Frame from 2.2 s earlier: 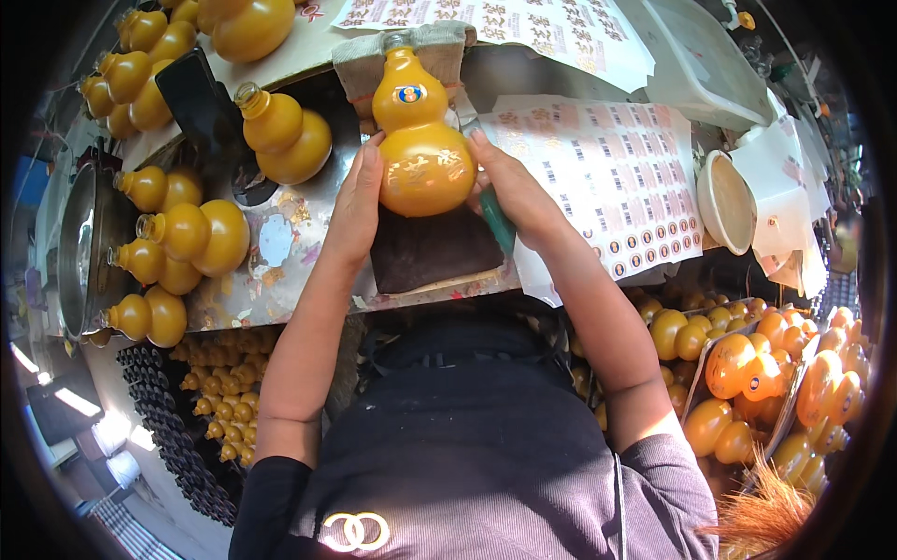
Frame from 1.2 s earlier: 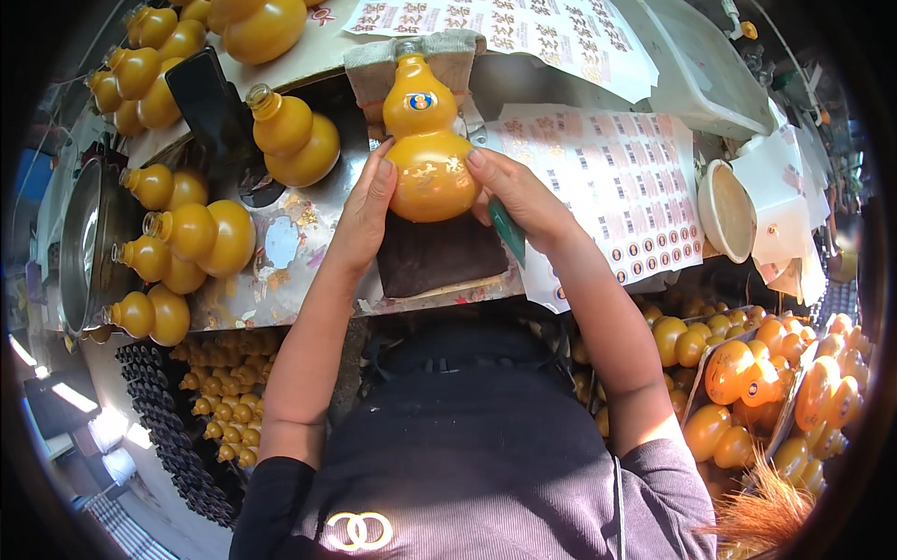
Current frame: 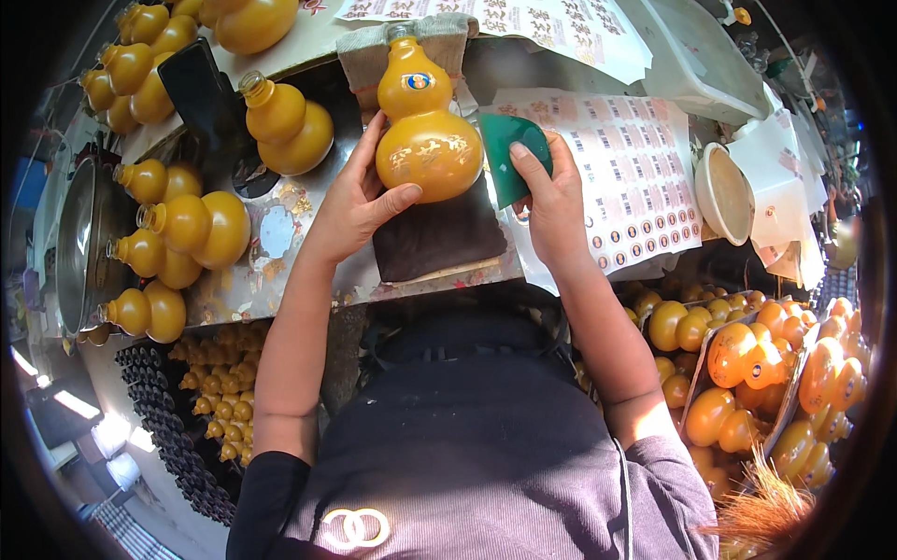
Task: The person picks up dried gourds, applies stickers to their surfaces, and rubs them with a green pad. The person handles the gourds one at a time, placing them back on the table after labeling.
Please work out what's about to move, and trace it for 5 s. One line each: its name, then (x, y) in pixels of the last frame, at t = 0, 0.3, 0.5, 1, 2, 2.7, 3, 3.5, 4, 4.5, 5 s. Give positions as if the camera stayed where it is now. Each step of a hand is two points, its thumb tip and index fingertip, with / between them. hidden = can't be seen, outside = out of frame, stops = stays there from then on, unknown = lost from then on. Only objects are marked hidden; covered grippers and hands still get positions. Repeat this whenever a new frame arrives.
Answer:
green squeegee pad: (510, 154) (518, 149) (510, 211) (492, 233) (498, 226) (498, 206) (500, 202) (487, 136) (483, 137) (409, 209) (491, 160)
right hand: (516, 147)/(517, 141) (533, 151)/(537, 130) (500, 149)/(491, 149) (443, 171)/(465, 142) (445, 164)/(451, 150) (446, 135)/(448, 151) (444, 134)/(450, 151) (499, 114)/(482, 108) (483, 131)/(493, 107) (423, 250)/(397, 234) (492, 151)/(503, 139)

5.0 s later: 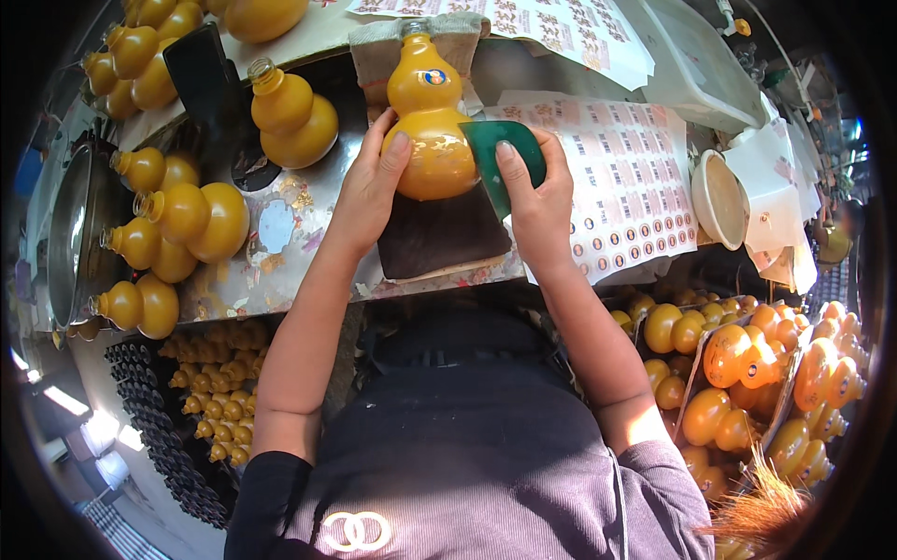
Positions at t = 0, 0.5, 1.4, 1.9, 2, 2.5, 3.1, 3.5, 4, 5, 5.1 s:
yellow gourd-shaped bottle: (430, 125) (426, 127) (431, 122) (430, 122) (431, 122) (432, 127) (432, 122) (428, 130) (407, 128) (426, 125) (427, 128)
green squeegee pad: (499, 158) (500, 150) (461, 201) (421, 205) (418, 213) (433, 106) (421, 182) (488, 149) (511, 162) (574, 108) (578, 122)
left hand: (403, 129)/(399, 111) (394, 105)/(407, 109) (394, 102)/(413, 106) (398, 106)/(414, 103) (398, 105)/(414, 102) (384, 111)/(413, 104) (371, 107)/(405, 102) (381, 124)/(394, 109) (364, 136)/(361, 107) (433, 198)/(383, 117) (437, 200)/(385, 118)
right hand: (501, 149)/(511, 138) (502, 142)/(517, 128) (478, 224)/(473, 222) (439, 232)/(424, 222) (431, 237)/(424, 229) (440, 106)/(437, 72) (452, 212)/(415, 203) (493, 146)/(506, 132) (531, 159)/(532, 152) (585, 57)/(571, 76) (587, 66)/(576, 82)

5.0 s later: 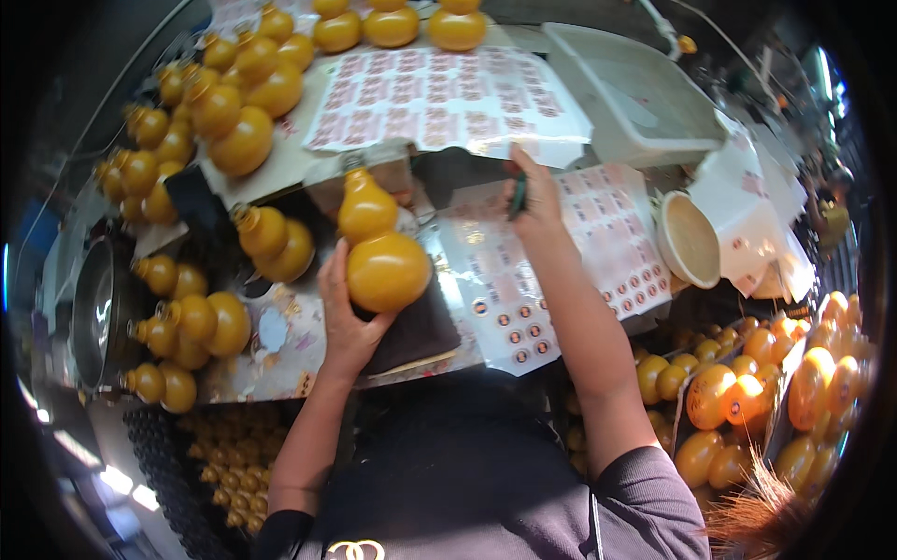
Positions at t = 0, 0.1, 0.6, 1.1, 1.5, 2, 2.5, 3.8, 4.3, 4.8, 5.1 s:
green squeegee pad: (517, 196) (523, 208) (565, 249) (621, 330) (622, 209) (620, 210) (634, 213) (487, 264) (466, 271) (469, 291) (479, 291)
left hand: (395, 304)/(341, 243) (398, 305)/(343, 244) (394, 303)/(343, 243) (386, 300)/(333, 246) (382, 301)/(332, 248) (383, 305)/(332, 254) (398, 305)/(353, 248) (401, 310)/(345, 238) (377, 274)/(357, 234) (384, 279)/(358, 236) (368, 269)/(355, 236)
right hand: (519, 143)/(511, 164) (522, 152)/(517, 168) (559, 201)/(550, 199) (639, 284)/(640, 275) (618, 178)/(642, 165) (621, 170)/(625, 165) (643, 167)/(645, 163) (403, 279)/(401, 260) (383, 259)/(381, 218) (391, 258)/(402, 227) (398, 238)/(420, 210)

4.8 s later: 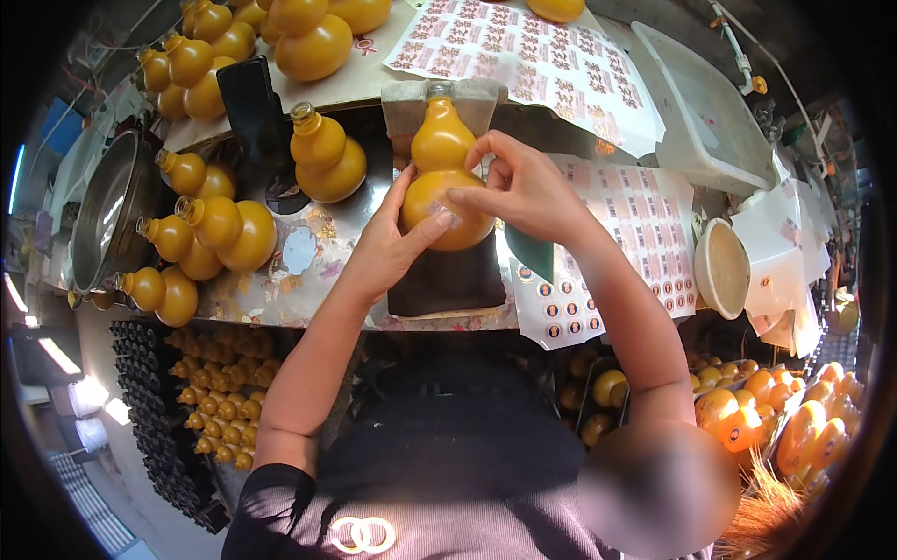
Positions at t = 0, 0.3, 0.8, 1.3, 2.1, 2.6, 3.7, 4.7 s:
green squeegee pad: (531, 251) (538, 254) (528, 281) (518, 288) (513, 292) (511, 293) (491, 258) (511, 274)
left hand: (449, 216)/(420, 169) (434, 201)/(417, 168) (446, 222)/(423, 170) (441, 224)/(413, 171) (440, 227)/(415, 169) (439, 225)/(417, 170) (436, 221)/(418, 176) (449, 198)/(425, 168)
right hand: (460, 196)/(476, 169) (474, 177)/(492, 158) (462, 221)/(475, 184) (463, 222)/(479, 190) (462, 228)/(479, 190) (462, 225)/(480, 190) (489, 249)/(508, 242) (469, 206)/(476, 194)

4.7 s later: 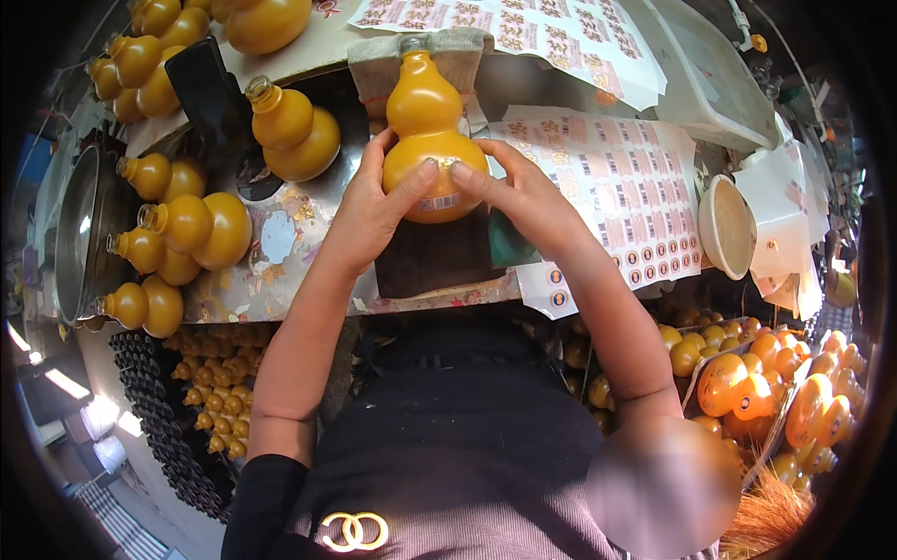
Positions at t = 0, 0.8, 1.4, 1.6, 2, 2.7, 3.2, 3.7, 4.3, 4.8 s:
green squeegee pad: (510, 242) (520, 226) (509, 247) (517, 235) (515, 233) (504, 234) (519, 216) (511, 207) (513, 197) (480, 209)
left hand: (435, 164)/(405, 131) (417, 151)/(412, 136) (409, 174)/(394, 133) (413, 149)/(402, 126) (417, 144)/(405, 126) (391, 157)/(389, 128) (431, 157)/(398, 114) (439, 147)/(412, 111) (428, 198)/(390, 124) (433, 199)/(393, 126)
right hand: (458, 171)/(465, 156) (452, 153)/(457, 159) (464, 163)/(459, 159) (455, 148)/(460, 153) (453, 144)/(461, 156) (474, 143)/(461, 157) (472, 144)/(484, 152) (455, 146)/(465, 156) (514, 190)/(529, 170) (473, 214)/(500, 175)

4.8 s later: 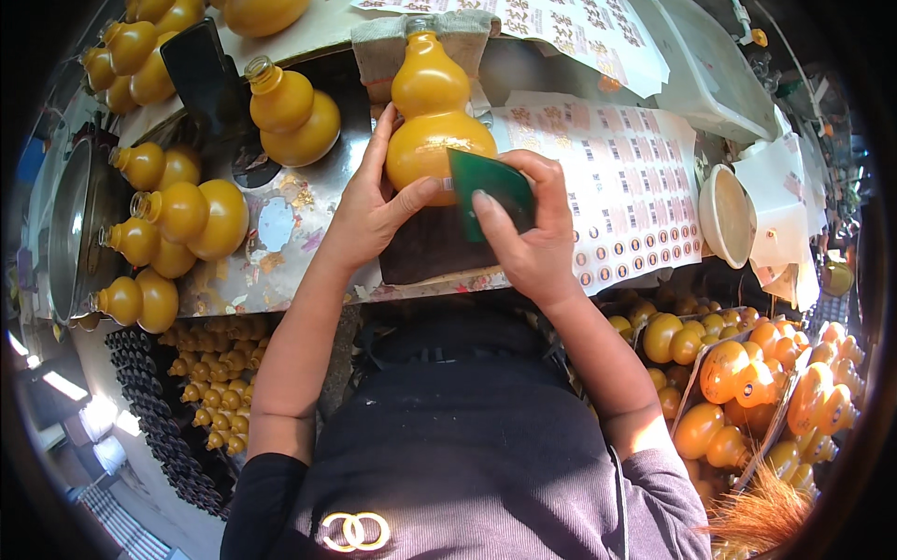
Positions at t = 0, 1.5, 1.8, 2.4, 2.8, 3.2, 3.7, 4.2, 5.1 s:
green squeegee pad: (489, 192) (510, 196) (514, 192) (473, 107) (440, 184) (413, 210) (505, 151) (439, 100) (462, 186)
left hand: (441, 181)/(396, 108) (442, 131)/(413, 106) (431, 125)/(415, 108) (415, 155)/(405, 118) (399, 147)/(405, 115) (397, 140)/(410, 115) (411, 125)/(408, 105) (446, 178)/(400, 113) (407, 136)/(394, 104)
right hand: (481, 197)/(509, 157) (462, 133)/(510, 170) (464, 140)/(490, 171) (470, 106)/(472, 83) (468, 222)/(430, 200) (443, 245)/(410, 227) (498, 147)/(519, 118) (440, 102)/(422, 61) (449, 199)/(473, 158)

